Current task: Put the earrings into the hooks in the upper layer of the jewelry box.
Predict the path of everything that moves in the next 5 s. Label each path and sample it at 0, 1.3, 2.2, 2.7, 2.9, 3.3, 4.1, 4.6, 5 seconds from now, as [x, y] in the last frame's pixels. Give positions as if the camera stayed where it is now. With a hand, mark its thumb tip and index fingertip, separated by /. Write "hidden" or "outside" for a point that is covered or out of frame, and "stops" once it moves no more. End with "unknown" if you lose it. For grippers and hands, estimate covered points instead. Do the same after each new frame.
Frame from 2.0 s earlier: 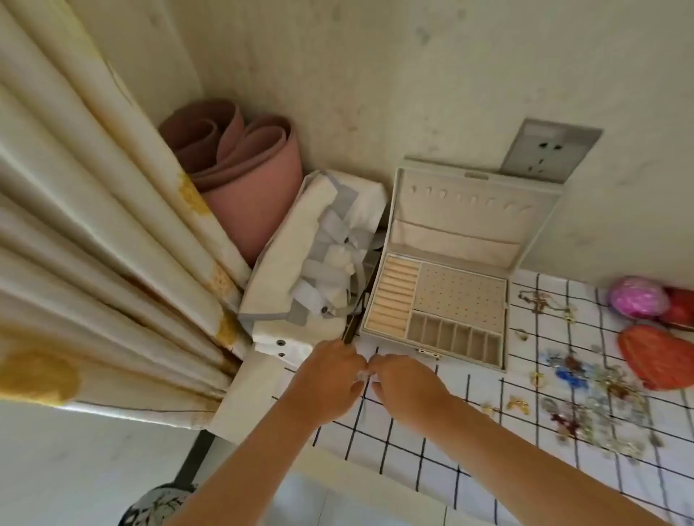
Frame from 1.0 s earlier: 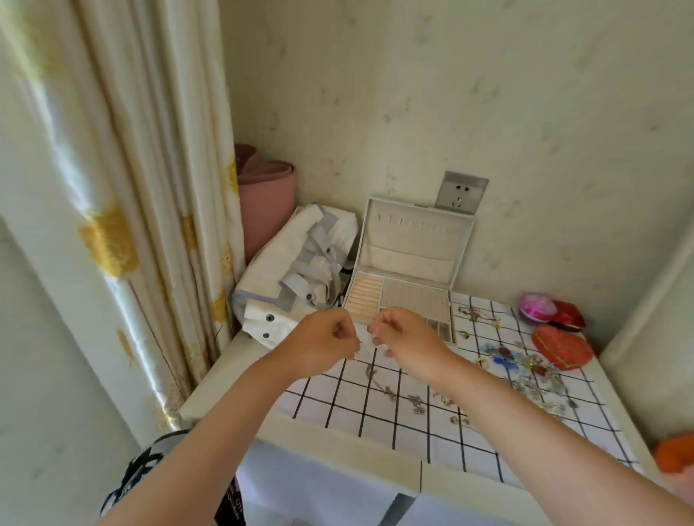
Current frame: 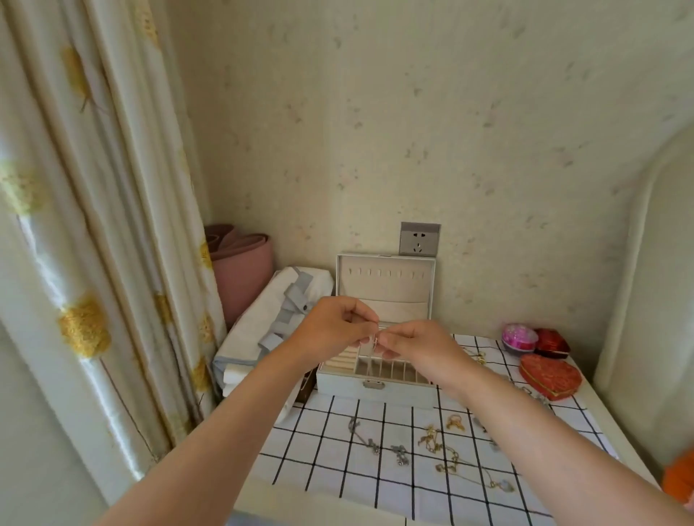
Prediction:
thin silver chain necklace: [375, 341] [382, 342] [350, 322] [343, 289] [345, 289] [342, 273] [342, 281] [340, 288] [342, 289]
left hand: [375, 329]/[376, 323] [367, 334]/[371, 337] [330, 337]/[335, 338] [340, 284]/[350, 289] [343, 283]/[346, 289] [330, 273]/[333, 281] [336, 283]/[336, 295] [339, 291]/[348, 290] [339, 294]/[343, 291]
right hand: [380, 334]/[372, 339] [394, 324]/[400, 340] [370, 309]/[363, 323] [344, 285]/[349, 295] [348, 284]/[349, 291] [354, 268]/[352, 272] [355, 288]/[353, 297] [335, 303]/[329, 308] [349, 298]/[343, 302]

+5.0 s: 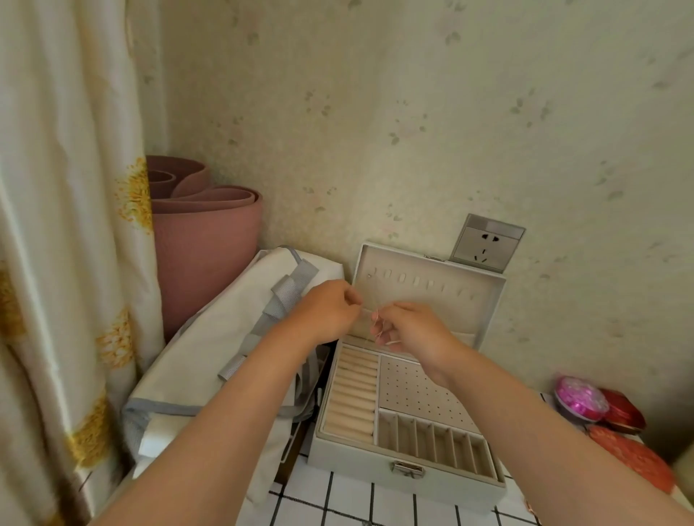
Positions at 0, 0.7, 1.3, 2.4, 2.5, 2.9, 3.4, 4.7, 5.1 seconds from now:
thin silver chain necklace: [369, 300] [370, 299] [372, 284] [371, 282] [370, 281] [376, 294] stops
silver pendant necklace: outside outside outside outside outside outside outside [337, 511] outside
left hand: [358, 304]/[364, 301] [375, 326]/[384, 332] [366, 330]/[375, 318] [370, 323]/[379, 304] [374, 321]/[382, 305] [386, 391]/[393, 384] outside/[397, 512] outside [352, 477]/[355, 499]
right hand: [377, 315]/[369, 321] [359, 355]/[355, 354] [400, 279]/[396, 286] [383, 322]/[372, 313] [389, 322]/[382, 311] [399, 402]/[392, 399] outside outside [358, 504]/[354, 518]

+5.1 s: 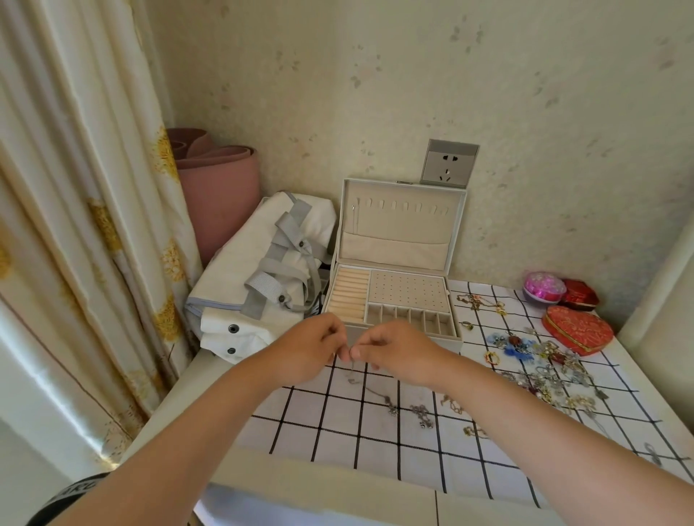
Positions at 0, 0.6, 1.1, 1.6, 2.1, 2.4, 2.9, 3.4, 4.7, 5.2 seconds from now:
silver pendant necklace: [365, 387] [362, 386] [392, 369] [380, 369] [378, 363] [369, 327] [363, 248] [368, 230] [363, 237] [376, 217]
left hand: [344, 335]/[346, 346] [350, 316]/[347, 329] [336, 315]/[340, 315] [339, 346]/[336, 353] [372, 303]/[376, 311] [347, 252]/[354, 261] [358, 177]/[369, 187] [351, 204]/[353, 215] [354, 220]/[367, 220] [379, 246]/[389, 245]
right hand: [349, 348]/[346, 356] [357, 328]/[354, 343] [396, 292]/[401, 309] [392, 290]/[388, 305] [379, 295]/[385, 314] [381, 282]/[384, 303] [371, 190]/[363, 205] [379, 200]/[378, 206] [355, 238]/[346, 241] [382, 217]/[372, 224]

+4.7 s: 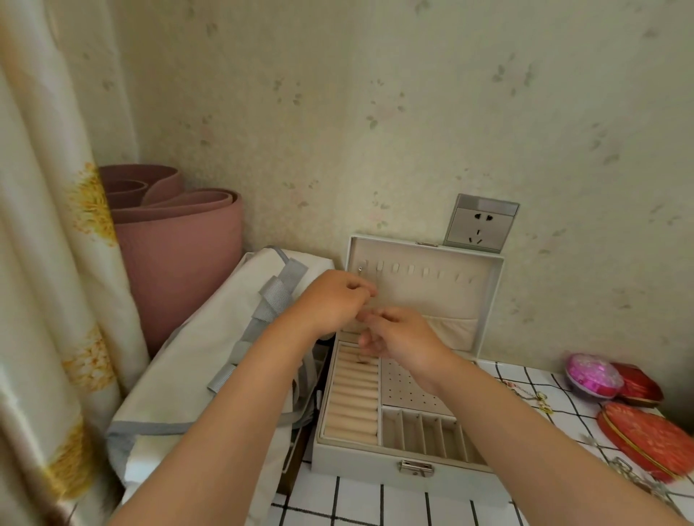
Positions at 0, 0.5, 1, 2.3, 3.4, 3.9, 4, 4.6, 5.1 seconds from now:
silver pendant necklace: [372, 308] [389, 283] [382, 287] stops
left hand: [364, 290]/[380, 290] [396, 326]/[408, 323] [394, 312]/[397, 322] [371, 318]/[371, 305] outside outside outside outside [429, 444]/[438, 460]
right hand: [364, 313]/[352, 316] [401, 288]/[387, 297] [372, 345]/[369, 349] [381, 319]/[370, 316] outside outside outside outside [452, 512]/[440, 509]

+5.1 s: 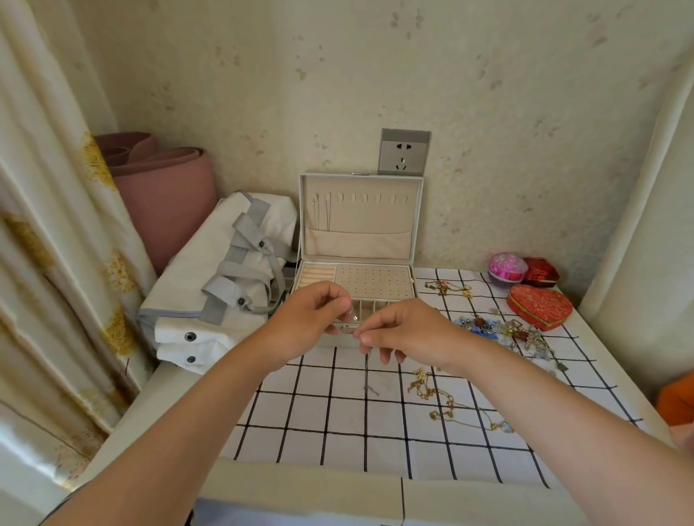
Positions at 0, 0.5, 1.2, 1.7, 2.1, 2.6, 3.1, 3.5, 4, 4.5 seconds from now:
silver necklace with small charm: [365, 358] [373, 352] [349, 336] [335, 330] [337, 332] [349, 306] [357, 351] [340, 309] [347, 245] [336, 227]
left hand: [348, 300]/[353, 308] [331, 285]/[341, 297] [334, 272]/[338, 279] [328, 268]/[329, 272] [325, 274]/[328, 280] [310, 294]/[309, 297] [352, 316]/[364, 309] [287, 281]/[300, 287] [302, 250]/[318, 257] [336, 198]/[344, 203]
right hand: [361, 335]/[355, 336] [366, 307]/[359, 323] [347, 315]/[338, 305] [342, 286]/[334, 293] [349, 285]/[346, 306] [371, 270]/[368, 287] [345, 293]/[353, 313] [371, 294]/[372, 310] [360, 210]/[349, 221] [334, 181]/[329, 195]

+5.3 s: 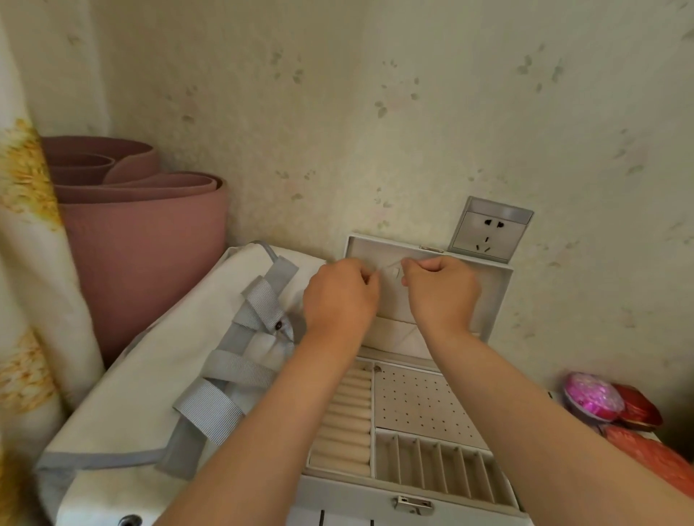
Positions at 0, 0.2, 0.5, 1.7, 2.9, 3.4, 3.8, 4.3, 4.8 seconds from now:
silver necklace with small charm: [390, 284] [390, 291] [392, 306] [391, 329] [393, 284] [393, 292] stops
left hand: [372, 266]/[367, 285] [361, 278]/[360, 300] [385, 291]/[389, 303] [398, 328]/[405, 333] [364, 327]/[378, 311] [392, 336]/[397, 315] [490, 476]/[495, 462] outside outside
right hand: [409, 257]/[407, 269] [405, 281]/[404, 287] [396, 305]/[382, 312] [406, 341]/[390, 340] [391, 317]/[380, 313] [409, 329]/[402, 319] [514, 489]/[505, 487] outside outside

